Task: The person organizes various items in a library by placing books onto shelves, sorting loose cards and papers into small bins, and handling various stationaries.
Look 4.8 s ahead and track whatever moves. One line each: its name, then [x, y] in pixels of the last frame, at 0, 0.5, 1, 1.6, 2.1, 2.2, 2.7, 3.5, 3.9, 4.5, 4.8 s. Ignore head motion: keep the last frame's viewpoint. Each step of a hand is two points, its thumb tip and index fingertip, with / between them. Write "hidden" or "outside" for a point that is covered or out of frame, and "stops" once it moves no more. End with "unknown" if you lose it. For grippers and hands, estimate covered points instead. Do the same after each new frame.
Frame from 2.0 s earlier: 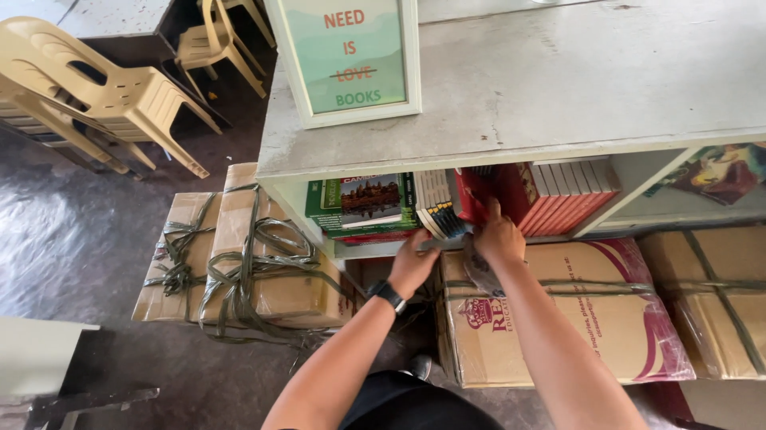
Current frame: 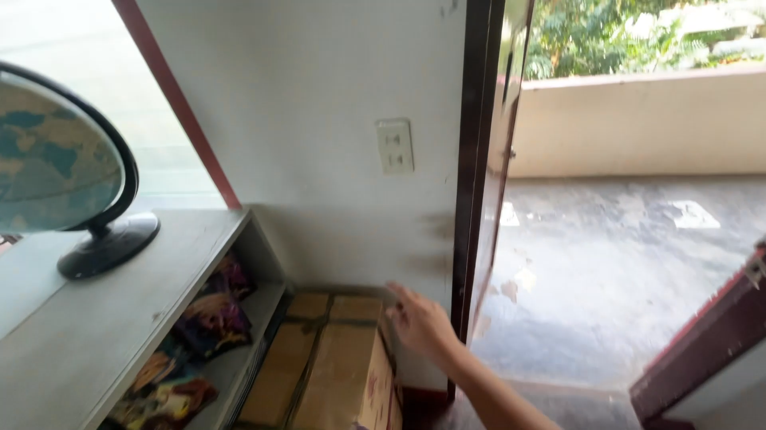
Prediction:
right hand: [393, 314]/[385, 287] [410, 197]/[397, 164] outside unknown

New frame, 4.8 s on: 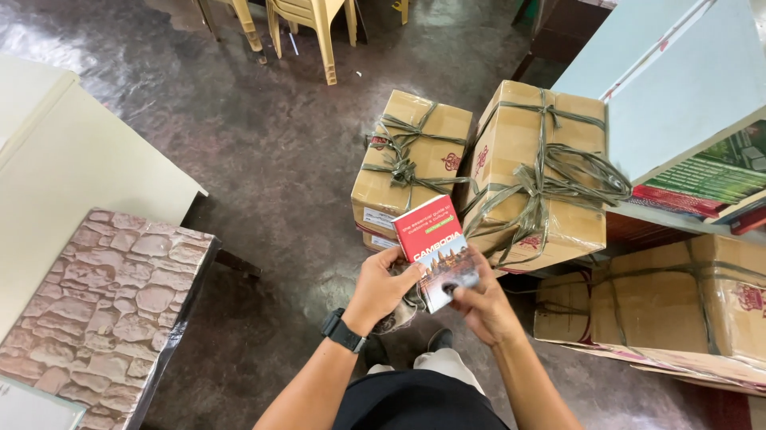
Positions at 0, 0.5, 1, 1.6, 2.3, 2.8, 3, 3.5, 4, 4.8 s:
purple and grey cleaning rag: [401, 313] [430, 327] [429, 325] [410, 316] [393, 337] [394, 336] [392, 331] hidden hidden [402, 291]
red Cambodia guidebook: [436, 252] [459, 266] [466, 264] [438, 254] [419, 281] [429, 278] [425, 268] [421, 269] [413, 264] [437, 230]
left hand: [430, 267]/[424, 252] [470, 286]/[455, 263] [473, 284]/[462, 262] [451, 274]/[425, 231] [424, 277]/[434, 257] [420, 269]/[420, 255] [380, 248]/[402, 244] [380, 252]/[401, 253] [381, 250]/[397, 255] [398, 226]/[410, 233]
right hand: [457, 287]/[466, 250] [455, 250]/[439, 254] [468, 241]/[444, 252] [457, 270]/[448, 247] [431, 291]/[441, 254] [441, 289]/[443, 260] [472, 274]/[467, 258] [471, 268]/[460, 259] [464, 262]/[450, 255] [471, 241]/[468, 231]

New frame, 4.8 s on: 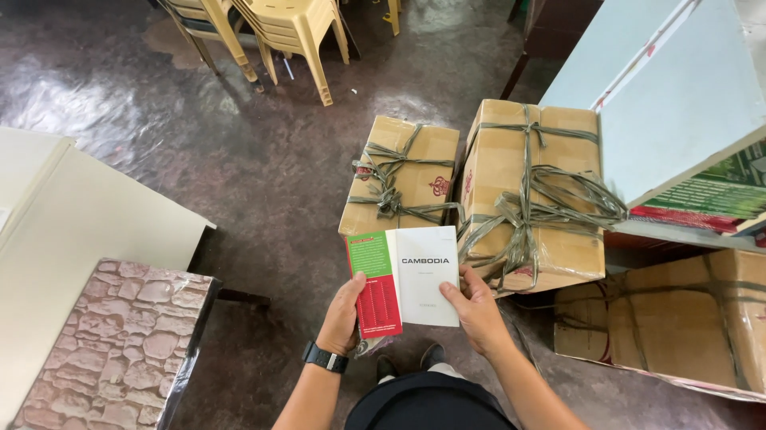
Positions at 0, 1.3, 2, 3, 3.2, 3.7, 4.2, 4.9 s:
purple and grey cleaning rag: [373, 344] [195, 248] [198, 94] outside outside outside outside outside
red Cambodia guidebook: [403, 279] [219, 191] [283, 30] outside outside outside outside outside
left hand: [365, 276]/[381, 279] [204, 193]/[223, 178] [185, 69]/[194, 56] outside outside outside outside outside
right hand: [444, 283]/[442, 271] [263, 192]/[267, 179] [295, 30]/[298, 21] outside outside outside outside outside

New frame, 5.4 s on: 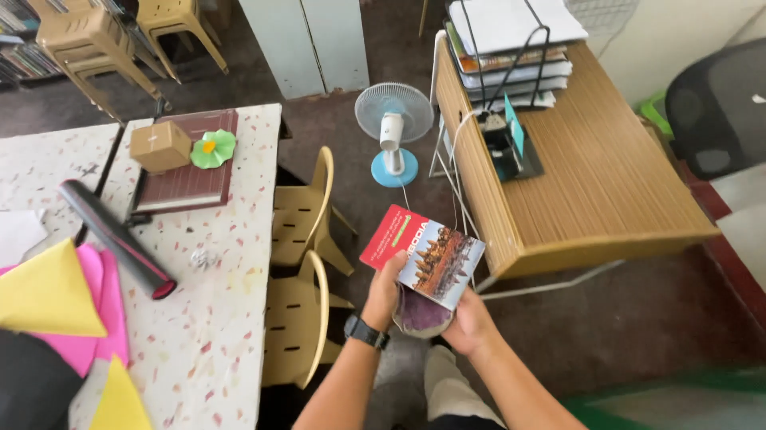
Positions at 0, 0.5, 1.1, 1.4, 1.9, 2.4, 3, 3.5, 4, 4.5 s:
purple and grey cleaning rag: [421, 315] [377, 71] [362, 35] outside outside outside hidden hidden hidden hidden
red Cambodia guidebook: [423, 256] [314, 129] [311, 10] [337, 2] outside outside outside outside outside outside
left hand: [406, 246]/[409, 238] [294, 110]/[308, 113] outside/[310, 4] outside outside outside outside outside outside outside
right hand: [440, 264]/[423, 255] [375, 62]/[384, 33] [360, 24]/[361, 27] outside outside outside outside outside outside outside

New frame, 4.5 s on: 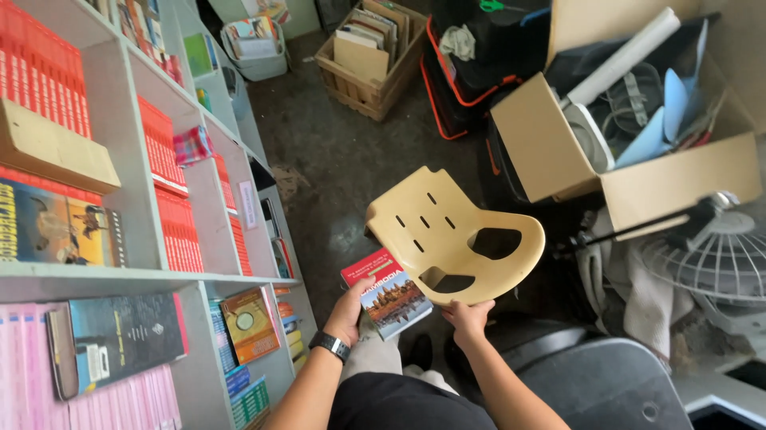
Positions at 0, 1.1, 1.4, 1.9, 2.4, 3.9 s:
purple and grey cleaning rag: hidden [329, 156] [332, 125] [301, 113] [236, 103] [265, 104]
red Cambodia guidebook: [387, 293] [334, 124] [332, 94] [303, 91] [271, 39] [247, 90]
yellow plastic chair: [452, 236] [418, 118] [421, 101] [413, 65] [413, 65] hidden
left hand: [381, 276]/[381, 281] [330, 110]/[331, 127] [327, 78]/[328, 99] [299, 68]/[297, 85] [225, 79]/[229, 85] [249, 93]/[255, 96]
right hand: [455, 298]/[482, 295] [476, 119]/[490, 107] [487, 87]/[492, 82] [318, 75]/[322, 86] [282, 28]/[292, 34] [248, 63]/[249, 75]

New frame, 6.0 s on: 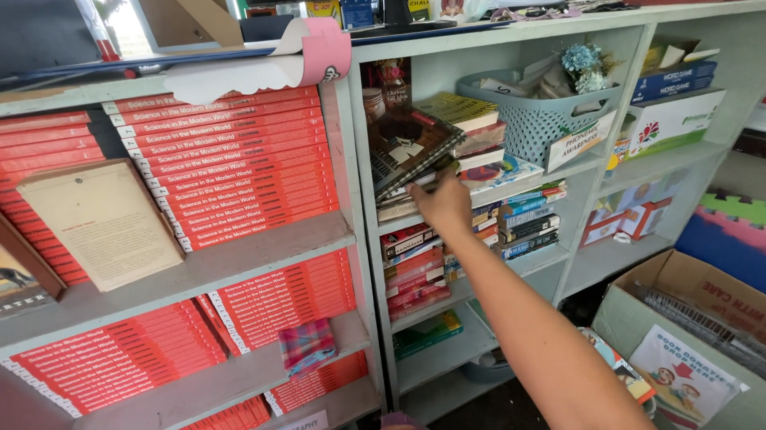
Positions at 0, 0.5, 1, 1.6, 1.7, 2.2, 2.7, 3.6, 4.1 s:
purple and grey cleaning rag: hidden hidden [401, 425] outside outside outside outside outside outside
Scholastic picture book with checkered border: [407, 146] [409, 149] [495, 234] outside outside outside outside outside outside
right hand: [406, 190]/[434, 181] [415, 157]/[427, 155] [539, 302]/[557, 276] outside outside outside outside outside outside

